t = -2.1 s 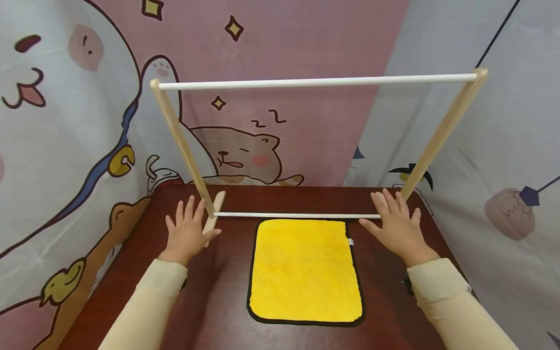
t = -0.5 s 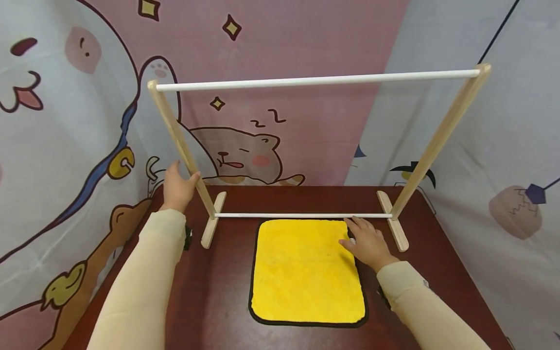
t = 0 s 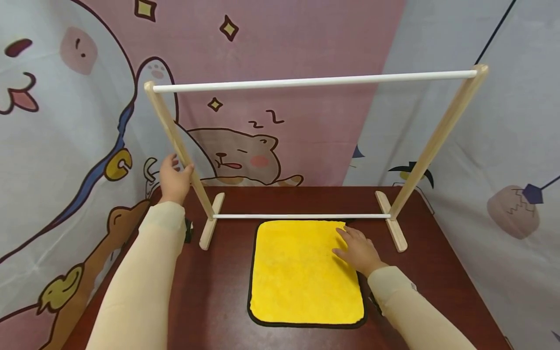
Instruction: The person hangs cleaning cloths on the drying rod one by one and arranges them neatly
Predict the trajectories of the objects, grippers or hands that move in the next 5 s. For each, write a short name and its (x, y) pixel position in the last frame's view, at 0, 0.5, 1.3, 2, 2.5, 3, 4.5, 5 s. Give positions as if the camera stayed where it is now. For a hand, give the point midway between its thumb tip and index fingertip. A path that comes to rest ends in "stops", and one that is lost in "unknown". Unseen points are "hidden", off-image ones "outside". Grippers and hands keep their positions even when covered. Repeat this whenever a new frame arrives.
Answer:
yellow cleaning cloth with black trim: (305, 272) (305, 272) (304, 273) (304, 271) (304, 269) (304, 262) (325, 201) (331, 175)
right hand: (342, 240) (336, 250) (333, 254) (333, 250) (335, 240) (331, 228) (344, 172) (355, 140)

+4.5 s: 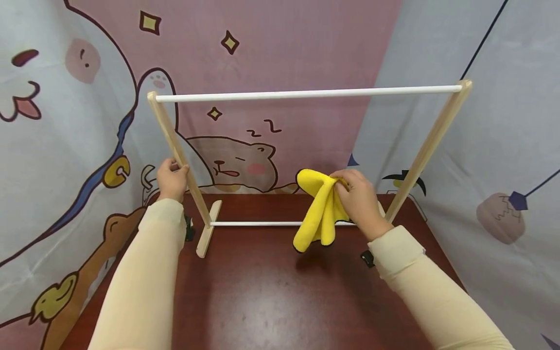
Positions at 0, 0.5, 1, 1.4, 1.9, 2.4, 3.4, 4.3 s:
yellow cleaning cloth with black trim: (322, 207) (328, 182) (334, 165) (339, 145) (338, 128) (337, 117) (340, 104) (333, 104)
left hand: (189, 161) (188, 162) (187, 165) (185, 174) (212, 187) (264, 182) (321, 166) (270, 117)
right hand: (340, 179) (350, 149) (360, 119) (370, 94) (374, 70) (373, 55) (380, 40) (397, 34)

